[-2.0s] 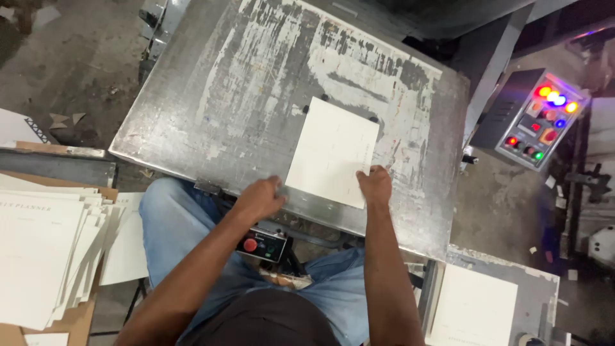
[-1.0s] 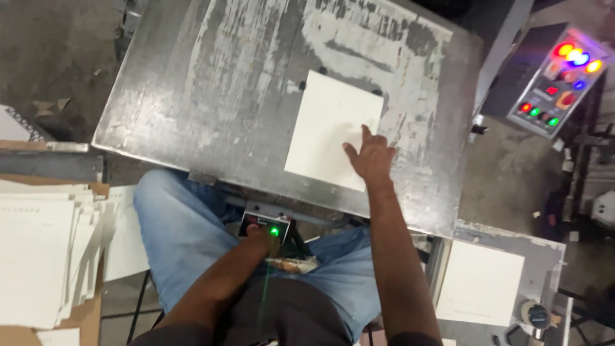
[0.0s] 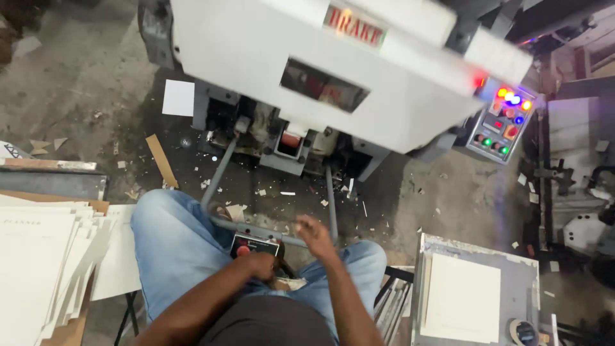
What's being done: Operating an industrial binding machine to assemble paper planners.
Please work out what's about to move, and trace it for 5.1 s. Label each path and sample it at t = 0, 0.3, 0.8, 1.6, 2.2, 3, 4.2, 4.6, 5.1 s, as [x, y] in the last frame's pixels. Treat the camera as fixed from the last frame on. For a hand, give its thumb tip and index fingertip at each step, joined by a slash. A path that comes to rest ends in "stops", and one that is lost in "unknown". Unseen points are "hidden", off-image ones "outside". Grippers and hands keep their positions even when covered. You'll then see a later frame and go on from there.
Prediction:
cream planner sheets: hidden hidden hidden [330, 168] [330, 168] [312, 155] [150, 167] outside hidden
left hand: [273, 276]/[272, 270] [265, 270]/[268, 262] [263, 269]/[267, 259] [265, 261]/[267, 258] [264, 266]/[267, 257] [285, 254]/[287, 249] [144, 207]/[129, 205] [35, 283]/[37, 280] [144, 217]/[130, 205]
right hand: [297, 227]/[297, 218] [295, 247]/[295, 239] [297, 250]/[295, 243] [296, 247]/[295, 239] [315, 224]/[314, 219] [335, 126]/[330, 121] [343, 175]/[344, 167] [339, 171]/[338, 165] [376, 209]/[376, 205]

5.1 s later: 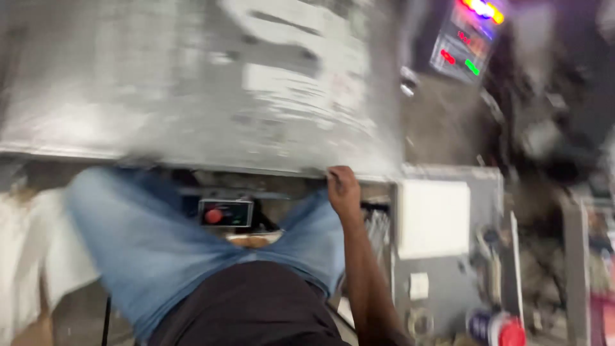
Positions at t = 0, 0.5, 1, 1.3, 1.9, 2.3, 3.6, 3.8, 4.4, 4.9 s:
cream planner sheets: [434, 218] [433, 221] [421, 226] [418, 225] [383, 142] [271, 165] [301, 143] [299, 139] [296, 143] [299, 129]
left hand: [78, 217]/[56, 206] [77, 205]/[79, 213] [157, 215]/[151, 212] [172, 220]/[167, 212] [242, 202]/[249, 202] [252, 198]/[261, 201] [242, 140]/[240, 129] [243, 140]/[241, 126] [238, 149]/[237, 139] [243, 122]/[243, 108]
right hand: [334, 174]/[334, 169] [396, 224]/[422, 214] [409, 232]/[417, 222] [407, 232]/[415, 225] [386, 193]/[386, 189] [293, 213]/[296, 203] [331, 160]/[340, 145] [330, 159]/[339, 146] [356, 153]/[360, 135] [360, 155]/[357, 146]

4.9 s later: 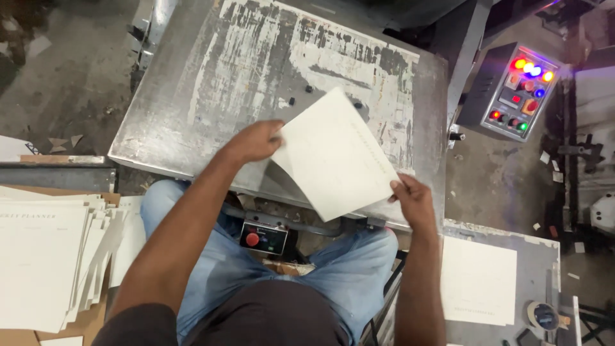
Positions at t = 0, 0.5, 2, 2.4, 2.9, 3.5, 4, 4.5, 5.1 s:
cream planner sheets: [334, 154] [333, 140] [317, 126] [311, 123] [311, 121] [304, 120] hidden hidden hidden
left hand: [282, 141]/[284, 130] [289, 164]/[289, 165] [282, 171]/[278, 154] [277, 228]/[276, 227] [274, 253]/[273, 248] [276, 253]/[276, 245] [276, 252]/[279, 245] [274, 243]/[275, 237] [275, 244]/[276, 237]
right hand: [390, 183]/[389, 175] [364, 186]/[362, 182] [350, 162]/[354, 157] [340, 159]/[356, 152] [339, 157]/[343, 141] [329, 135]/[352, 120] [323, 174]/[330, 161] [338, 229]/[343, 219] [326, 232]/[329, 222]

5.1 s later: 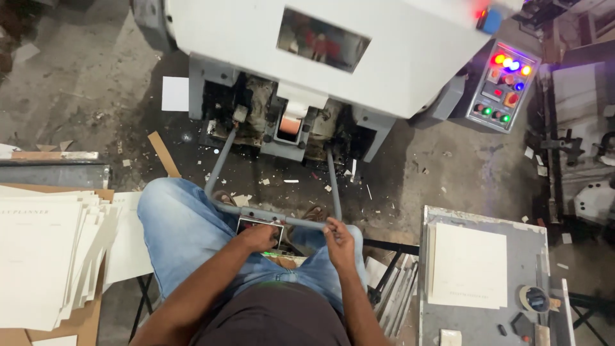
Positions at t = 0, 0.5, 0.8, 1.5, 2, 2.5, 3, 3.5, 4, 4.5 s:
cream planner sheets: hidden [316, 121] [316, 121] [302, 115] [302, 122] [282, 169] [278, 186] [242, 200] outside outside
left hand: [274, 243]/[274, 236] [273, 242]/[274, 233] [274, 239]/[274, 231] [286, 236]/[288, 232] [279, 217]/[282, 216] [268, 196]/[273, 197] [247, 188]/[251, 190] [235, 191]/[241, 192] [3, 282]/[11, 279] [20, 297]/[33, 290]
right hand: [325, 229]/[328, 219] [324, 230]/[327, 219] [328, 230]/[331, 220] [325, 117]/[327, 107] [323, 111]/[324, 102] [317, 149]/[316, 136] [318, 156]/[320, 141] [329, 150]/[331, 137] [332, 160]/[335, 152] [329, 160]/[331, 152]

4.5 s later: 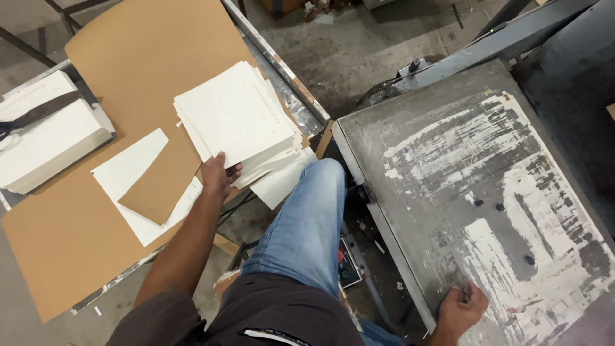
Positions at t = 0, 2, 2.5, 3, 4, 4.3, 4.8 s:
cream planner sheets: [235, 113] hidden hidden [250, 155] stops
cream planner sheets: hidden outside outside outside [442, 297] [482, 296] [485, 299]
right hand: [458, 288]/[467, 284] outside outside outside [419, 335]/[433, 330] outside/[470, 341] [469, 336]/[488, 334]

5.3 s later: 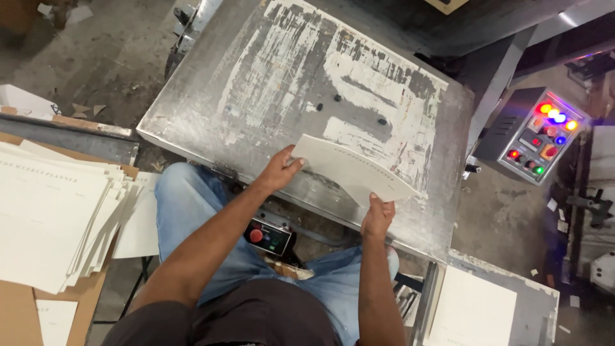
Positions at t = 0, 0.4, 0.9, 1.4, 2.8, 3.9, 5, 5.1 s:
cream planner sheets: [354, 170] [353, 167] [350, 167] [362, 161] [345, 143] [341, 143] [361, 102] [380, 77]
left hand: [303, 160]/[305, 151] [300, 160]/[304, 150] [301, 161]/[305, 152] [303, 130]/[303, 124] [305, 173]/[302, 153] [283, 249]/[284, 245] [279, 273]/[284, 258] [282, 271]/[282, 256]
right hand: [373, 195]/[382, 182] [386, 194]/[393, 183] [402, 183]/[403, 176] [387, 204]/[384, 199] [370, 180]/[371, 172] [360, 169]/[379, 158] [387, 133]/[395, 131] [396, 154]/[409, 144]

